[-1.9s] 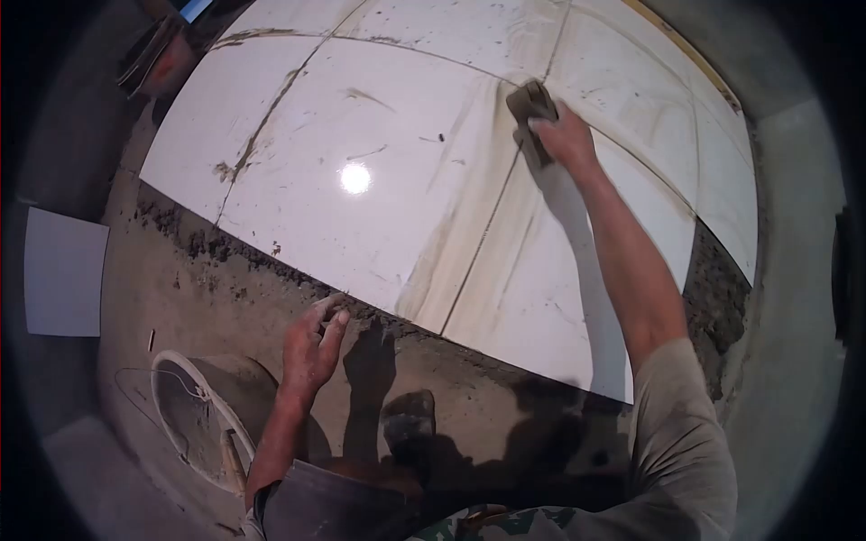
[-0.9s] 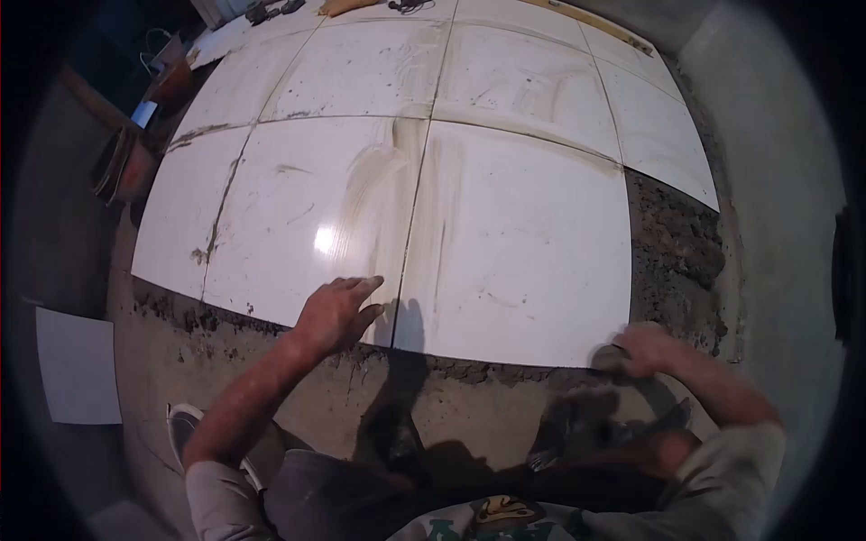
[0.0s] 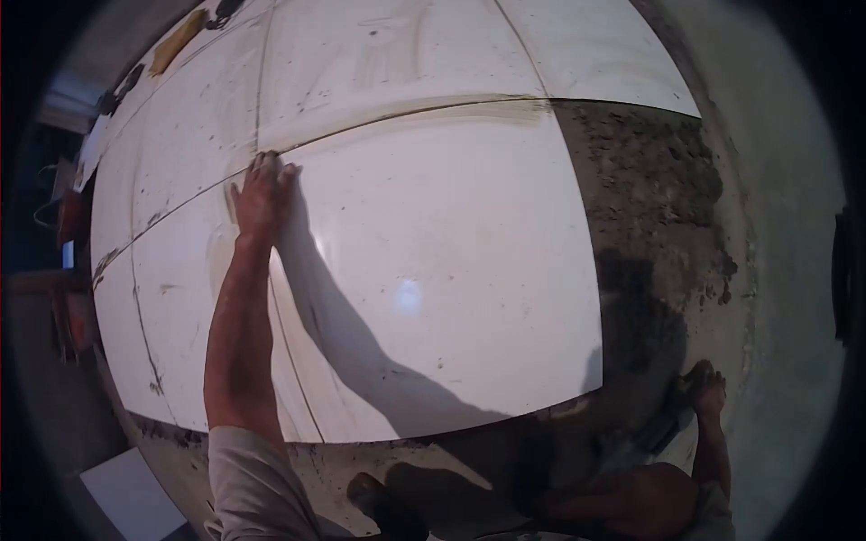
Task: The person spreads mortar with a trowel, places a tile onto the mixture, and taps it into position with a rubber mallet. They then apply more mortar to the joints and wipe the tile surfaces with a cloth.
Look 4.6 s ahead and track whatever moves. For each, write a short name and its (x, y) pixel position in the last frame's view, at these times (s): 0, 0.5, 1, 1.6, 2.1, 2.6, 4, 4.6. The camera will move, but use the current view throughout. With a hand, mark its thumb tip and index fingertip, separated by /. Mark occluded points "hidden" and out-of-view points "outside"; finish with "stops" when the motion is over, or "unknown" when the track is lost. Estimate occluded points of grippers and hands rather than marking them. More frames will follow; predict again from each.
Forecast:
dirty brown wiping cloth: (697, 377) (705, 349) hidden hidden hidden hidden hidden (707, 418)
left hand: (292, 169)/(270, 153) (289, 168)/(266, 156) (282, 176)/(265, 157) (284, 195)/(260, 178) (278, 175)/(259, 160) (280, 266)/(268, 238) (388, 436)/(374, 411) (412, 389)/(395, 356)
right hand: (698, 388)/(708, 373) (714, 346)/(726, 334) (549, 132)/(549, 98) (535, 127)/(544, 100) (527, 122)/(541, 97) (525, 116)/(538, 92) (594, 308)/(603, 278) (621, 452)/(631, 437)

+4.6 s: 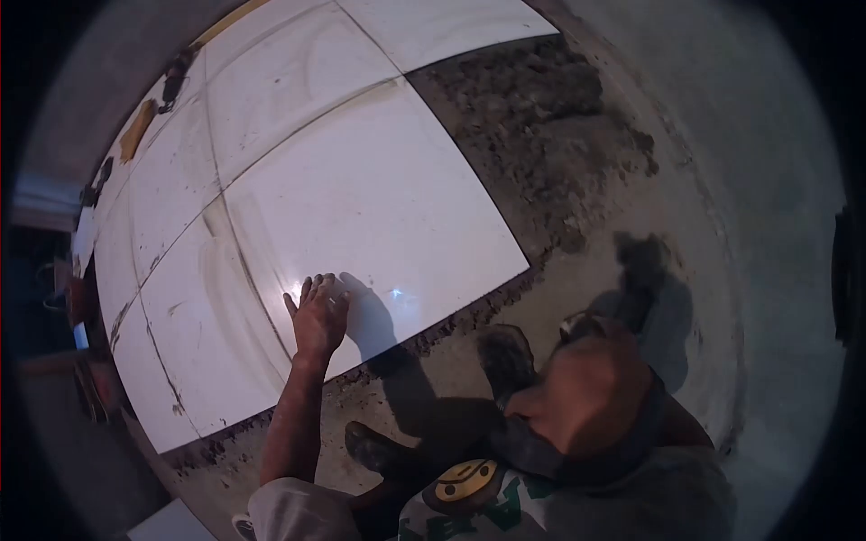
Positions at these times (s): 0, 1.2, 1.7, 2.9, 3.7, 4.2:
rectangular mortar trowel: (626, 308) (626, 308) (636, 319) (576, 98) (538, 103) (510, 113)
left hand: (347, 298)/(331, 279) (368, 296)/(356, 274) (373, 289)/(359, 267) (351, 278)/(337, 259) (351, 278)/(334, 263) (359, 273)/(343, 259)
right hand: (588, 330)/(594, 315) (584, 365)/(587, 357) (646, 302)/(643, 309) (588, 129)/(606, 129) (558, 135)/(574, 134) (524, 144)/(537, 135)

